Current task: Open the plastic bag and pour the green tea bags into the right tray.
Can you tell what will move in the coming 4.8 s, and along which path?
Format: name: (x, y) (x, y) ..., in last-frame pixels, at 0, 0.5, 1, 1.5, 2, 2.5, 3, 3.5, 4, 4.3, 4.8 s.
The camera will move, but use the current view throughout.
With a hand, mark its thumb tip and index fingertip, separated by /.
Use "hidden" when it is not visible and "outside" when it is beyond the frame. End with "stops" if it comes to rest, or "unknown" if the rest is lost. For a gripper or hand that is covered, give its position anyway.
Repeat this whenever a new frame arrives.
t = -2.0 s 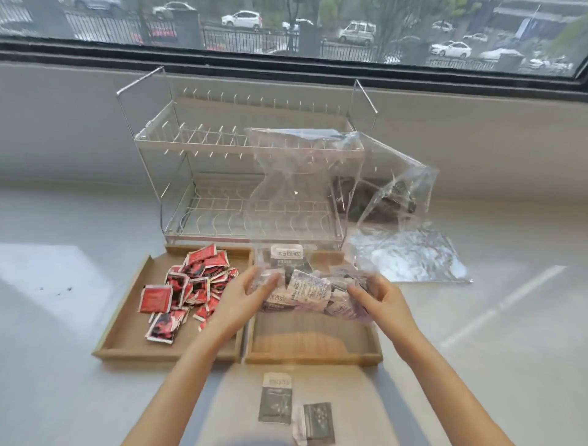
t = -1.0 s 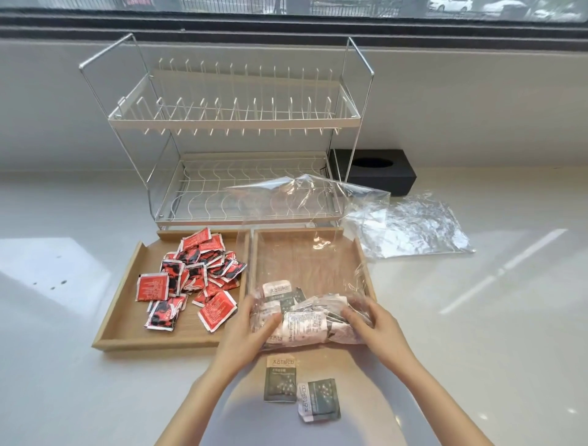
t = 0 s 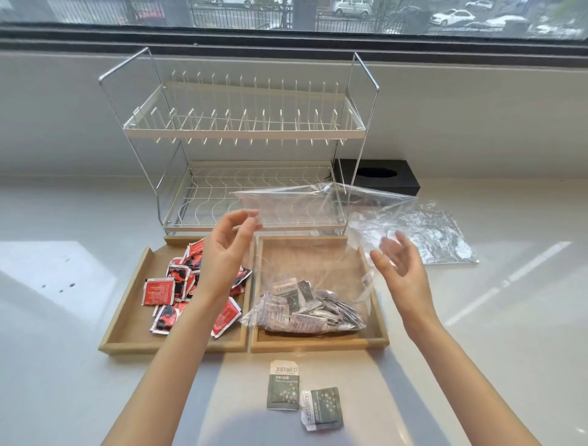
clear plastic bag: (311, 259) (307, 262) (304, 268) (305, 271) (310, 252) (317, 261) (321, 267) (318, 252) (315, 252) (317, 260) (321, 241)
left hand: (256, 220)/(262, 213) (267, 214)/(278, 208) (273, 217)/(289, 211) (270, 218)/(284, 216) (269, 218)/(282, 226) (266, 215)/(279, 224) (262, 213)/(277, 221) (261, 215)/(275, 222) (250, 214)/(266, 216) (245, 211)/(262, 215) (246, 211)/(262, 215)
right hand: (370, 250)/(391, 228) (330, 186)/(320, 166) (281, 214)/(280, 230) (282, 215)/(283, 219) (292, 145)/(296, 149) (321, 192)/(312, 231) (354, 232)/(347, 236) (379, 179)/(363, 179) (376, 177)/(360, 230) (386, 206)/(386, 219) (404, 150)/(403, 155)

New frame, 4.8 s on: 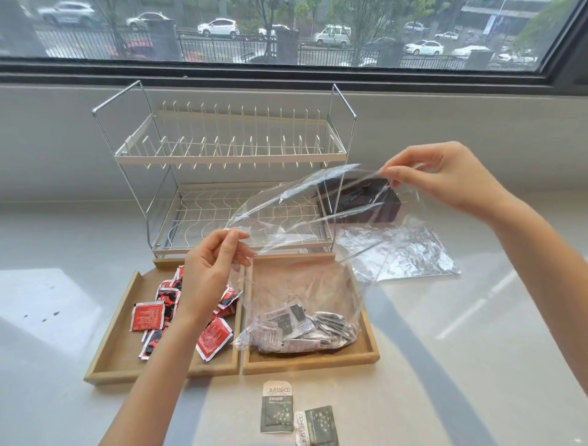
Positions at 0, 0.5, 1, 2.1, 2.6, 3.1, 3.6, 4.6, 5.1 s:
clear plastic bag: (308, 259) (308, 254) (308, 251) (310, 253) (318, 255) (309, 257) (306, 240) (307, 273) (327, 331)
bunch of green and white tea bags: (300, 330) (300, 330) (300, 330) (300, 330) (302, 327) (301, 320) (310, 318) (322, 339) (331, 344)
left hand: (236, 232)/(252, 236) (236, 229)/(251, 231) (233, 227)/(248, 229) (217, 229)/(237, 222) (283, 354)/(245, 296) (287, 326)/(273, 309) (285, 315)/(290, 311) (272, 319)/(282, 321) (275, 323)/(286, 320)
right hand: (380, 173)/(379, 177) (392, 162)/(392, 166) (412, 172)/(408, 168) (397, 260)/(387, 237) (324, 342)/(333, 303) (315, 321)/(320, 305) (336, 310)/(327, 315) (353, 313)/(347, 322) (371, 314)/(369, 321)

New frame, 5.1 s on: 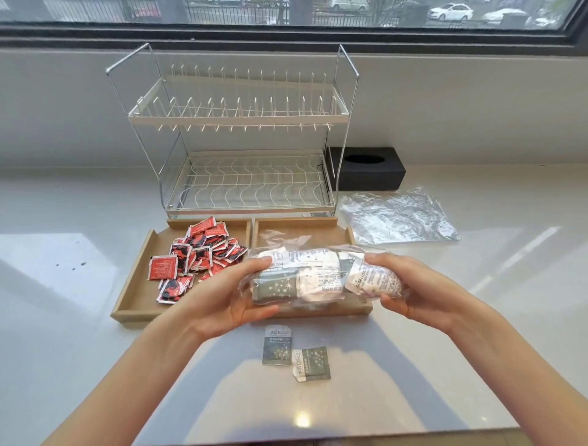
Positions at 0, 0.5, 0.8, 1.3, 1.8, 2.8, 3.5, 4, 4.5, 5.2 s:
clear plastic bag: (317, 267) (320, 229) (321, 220) (316, 208) (313, 183) (296, 117) (288, 250) (288, 251) (291, 248) (288, 243)
bunch of green and white tea bags: (320, 276) (309, 251) (307, 258) (301, 268) (299, 263) stops
left hand: (272, 262)/(282, 260) (272, 218)/(277, 219) (272, 213)/(280, 214) (266, 192)/(272, 203) (249, 148)/(255, 165) (207, 88)/(215, 60) (231, 304)/(236, 294) (229, 286)/(226, 283) (239, 252)/(234, 252) (218, 245)/(219, 245)
right hand: (360, 257)/(356, 262) (372, 197)/(364, 203) (366, 192)/(359, 199) (373, 180)/(362, 189) (382, 148)/(379, 157) (395, 75)/(398, 58) (340, 282)/(353, 271) (348, 262)/(354, 267) (337, 240)/(334, 245) (350, 231)/(350, 232)

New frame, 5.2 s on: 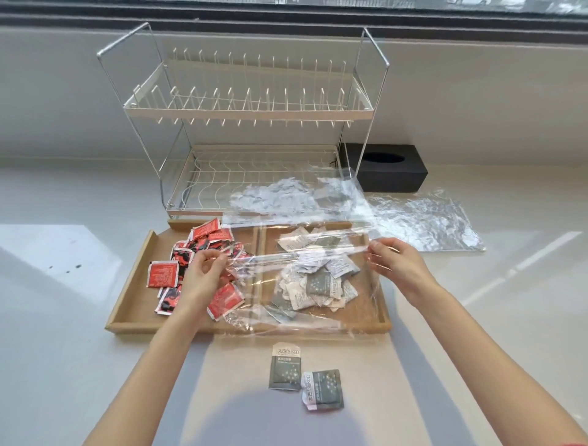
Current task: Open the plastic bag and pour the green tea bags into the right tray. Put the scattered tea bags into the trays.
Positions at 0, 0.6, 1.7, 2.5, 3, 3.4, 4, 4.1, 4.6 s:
clear plastic bag: (301, 256) (324, 243) (438, 214) (412, 230) (412, 227) (409, 231) (419, 224) stops
left hand: (224, 254)/(224, 255) (243, 247)/(256, 230) (386, 183)/(385, 174) (392, 213)/(374, 186) (404, 207)/(391, 186) (408, 233)/(394, 216) (422, 222)/(401, 199) (421, 224)/(399, 199) (390, 264)/(366, 228)
right hand: (370, 243)/(370, 244) (405, 234)/(399, 218) (508, 184)/(507, 168) (441, 210)/(454, 188) (433, 210)/(437, 191) (426, 224)/(425, 206) (431, 218)/(428, 199) (430, 219)/(427, 197) (398, 258)/(399, 228)

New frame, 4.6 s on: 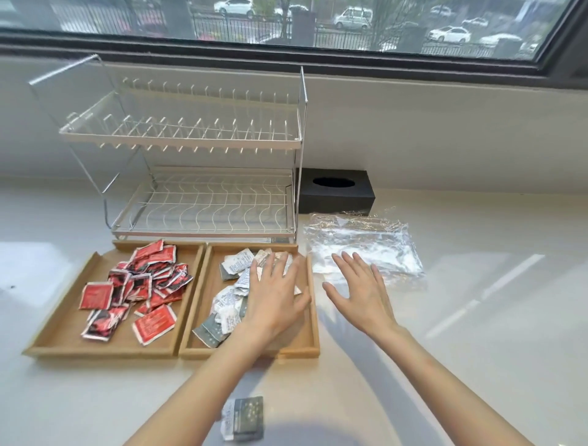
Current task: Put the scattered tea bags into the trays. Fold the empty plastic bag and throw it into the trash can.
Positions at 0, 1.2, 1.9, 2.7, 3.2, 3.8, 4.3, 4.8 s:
green tea bag: hidden (214, 396) (233, 318) (251, 313) (247, 313) stops
green tea bag: (243, 418) (242, 420) (274, 329) (273, 316) (276, 317) (286, 315) stops
left hand: (306, 290)/(296, 253) (211, 398)/(212, 370) (217, 325)/(224, 311) (246, 333)/(254, 305) (238, 316)/(245, 286) (288, 299)/(286, 262) (346, 283)/(332, 265) (350, 265)/(345, 276)
right hand: (321, 283)/(329, 253) (245, 410)/(249, 397) (276, 326)/(276, 317) (272, 327)/(277, 304) (268, 327)/(277, 294) (318, 307)/(327, 271) (376, 282)/(375, 253) (382, 244)/(380, 223)

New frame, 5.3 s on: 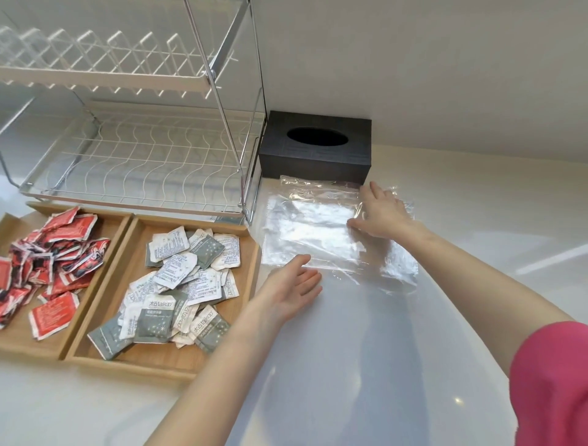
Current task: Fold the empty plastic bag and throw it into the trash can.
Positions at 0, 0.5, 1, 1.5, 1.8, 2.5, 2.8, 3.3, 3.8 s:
clear plastic bag: (338, 235) (337, 237) (338, 272) (334, 319) (322, 321) (330, 313) (322, 323) (254, 353) outside
clear plastic bag: (336, 235) (335, 238) (338, 272) (335, 316) (322, 318) (330, 311) (322, 320) (255, 350) outside
left hand: (314, 258)/(313, 269) (322, 258)/(320, 266) (301, 275)/(304, 269) (304, 294)/(303, 285) (288, 303)/(294, 281) (289, 308)/(293, 285) (280, 316)/(276, 287) (183, 364)/(183, 340) outside
right hand: (350, 219)/(363, 184) (347, 224)/(363, 204) (362, 274)/(378, 262) (358, 307)/(372, 291) (361, 323)/(372, 298) (372, 315)/(383, 302) (367, 321)/(377, 305) (288, 346)/(298, 326) outside

